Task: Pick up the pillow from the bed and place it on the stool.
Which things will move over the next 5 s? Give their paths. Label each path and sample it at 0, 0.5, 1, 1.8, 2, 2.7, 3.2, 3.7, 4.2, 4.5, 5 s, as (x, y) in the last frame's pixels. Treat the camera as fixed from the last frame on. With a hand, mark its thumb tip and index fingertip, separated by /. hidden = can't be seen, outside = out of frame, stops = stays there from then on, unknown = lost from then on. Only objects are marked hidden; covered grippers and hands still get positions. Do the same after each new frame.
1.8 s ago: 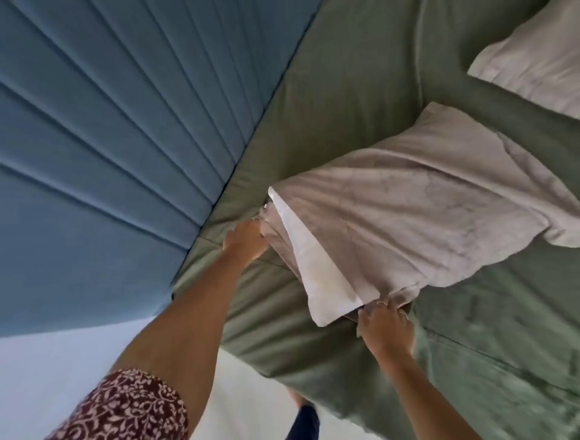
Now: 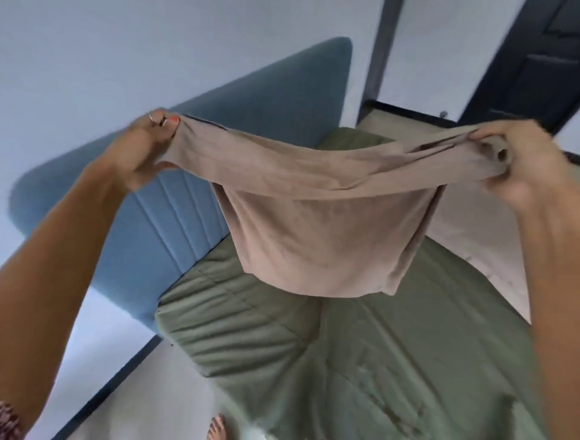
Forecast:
beige pillow with flap: (326, 222) (238, 239) outside outside outside outside outside stops
left hand: (174, 116)/(180, 124) (174, 309)/(173, 295) outside unknown
right hand: (458, 136)/(468, 136) outside (96, 350)/(129, 331) unknown

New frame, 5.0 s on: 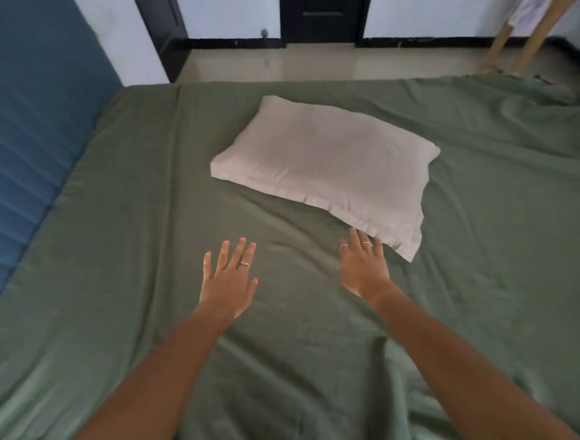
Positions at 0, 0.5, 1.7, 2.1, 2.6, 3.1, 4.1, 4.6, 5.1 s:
beige striped pillow: (331, 163) (331, 163) (305, 328) (307, 332) (287, 359) outside outside outside outside
left hand: (257, 272)/(250, 235) (305, 263)/(300, 223) (231, 347)/(228, 342) (250, 332)/(220, 326) (202, 385)/(197, 372) unknown
right hand: (344, 260)/(343, 236) (344, 224)/(356, 186) outside (327, 258)/(351, 249) (293, 287)/(307, 305) unknown

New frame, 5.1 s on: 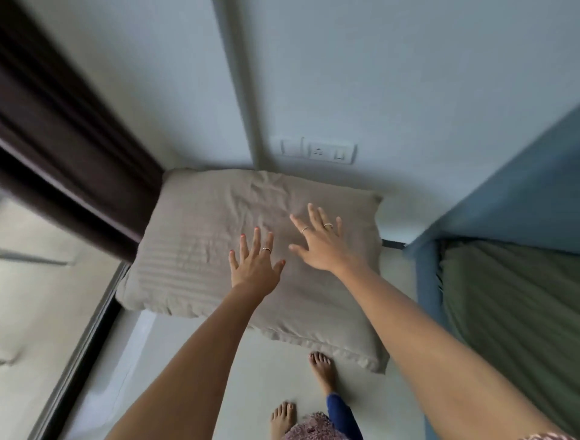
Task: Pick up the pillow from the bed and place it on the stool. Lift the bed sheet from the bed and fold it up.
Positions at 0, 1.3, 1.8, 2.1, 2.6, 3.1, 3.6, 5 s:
olive green bed sheet: (517, 313) (517, 313) (517, 313) (517, 313) outside outside outside hidden
left hand: (283, 256)/(269, 228) (512, 295)/(510, 265) (476, 272)/(469, 252) (479, 265)/(473, 247) (483, 261)/(490, 254) outside outside unknown
right hand: (290, 242)/(293, 211) (530, 319)/(539, 299) (491, 274)/(499, 260) (495, 273)/(493, 268) (510, 282)/(505, 273) outside outside unknown

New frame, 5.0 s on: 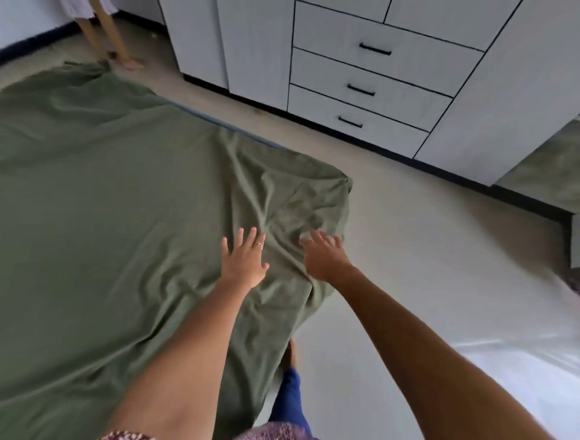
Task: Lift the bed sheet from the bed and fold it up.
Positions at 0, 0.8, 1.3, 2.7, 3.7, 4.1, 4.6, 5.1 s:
olive green bed sheet: (118, 227) (118, 227) (218, 219) outside outside stops
left hand: (267, 261)/(259, 229) (300, 229)/(268, 241) (289, 246)/(279, 238) (113, 231)/(86, 223) (288, 63)/(268, 55) (257, 25)/(237, 19) (193, 12)/(174, 8) (114, 18)/(93, 17)
right hand: (308, 257)/(301, 239) (316, 208)/(316, 177) (316, 190)/(315, 190) (154, 182)/(146, 185) (303, 35)/(289, 30) (268, 9)/(251, 4) outside outside

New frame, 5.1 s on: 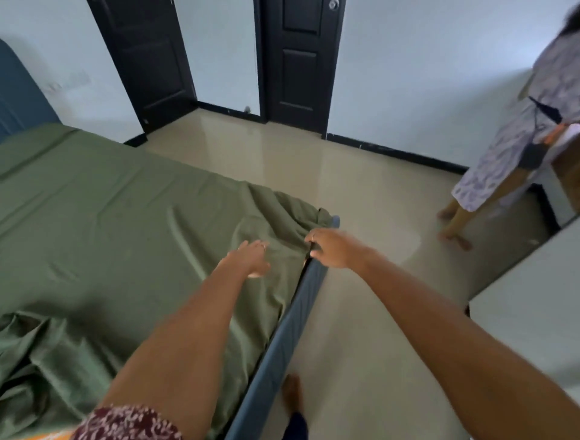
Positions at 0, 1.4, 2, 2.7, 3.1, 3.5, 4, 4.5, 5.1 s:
olive green bed sheet: (109, 245) (109, 245) (135, 266) (61, 247) (33, 288) stops
left hand: (267, 265)/(264, 241) (287, 231)/(264, 240) (234, 242)/(227, 242) (144, 232)/(122, 236) (214, 213)/(193, 224) (242, 139)/(223, 140) (219, 111)/(202, 110) (161, 85)/(144, 81) (108, 78)/(89, 77)
right hand: (312, 253)/(306, 238) (293, 203)/(275, 211) (259, 193)/(259, 197) (150, 173)/(137, 179) (208, 164)/(200, 168) (230, 111)/(224, 114) (216, 86)/(209, 88) (158, 64)/(153, 66) (104, 64)/(99, 67)

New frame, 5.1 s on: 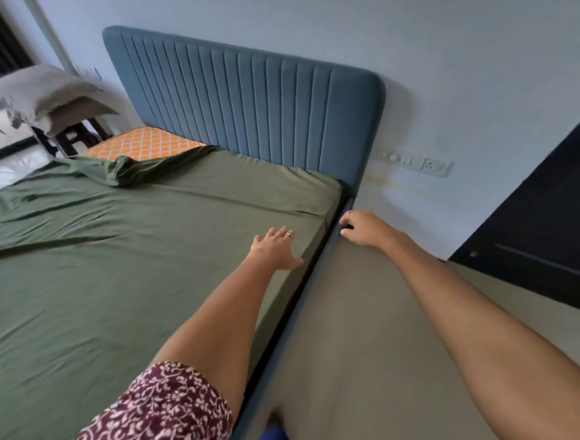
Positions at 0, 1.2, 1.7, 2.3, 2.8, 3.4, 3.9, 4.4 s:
olive green bed sheet: (127, 272) (127, 272) (238, 192) (189, 207) (112, 242) (114, 323) (114, 323) (106, 341)
left hand: (302, 258)/(291, 226) (287, 213)/(290, 206) (283, 208)/(289, 209) (232, 240)/(238, 238) (130, 229)/(136, 229) (200, 396)/(190, 384) (205, 430)/(207, 394) (132, 403)/(138, 388)
right hand: (343, 231)/(341, 223) (310, 219)/(306, 215) (308, 205)/(309, 205) (255, 224)/(259, 222) (151, 215)/(152, 216) (243, 342)/(233, 338) (247, 338)/(248, 345) (172, 311)/(172, 315)

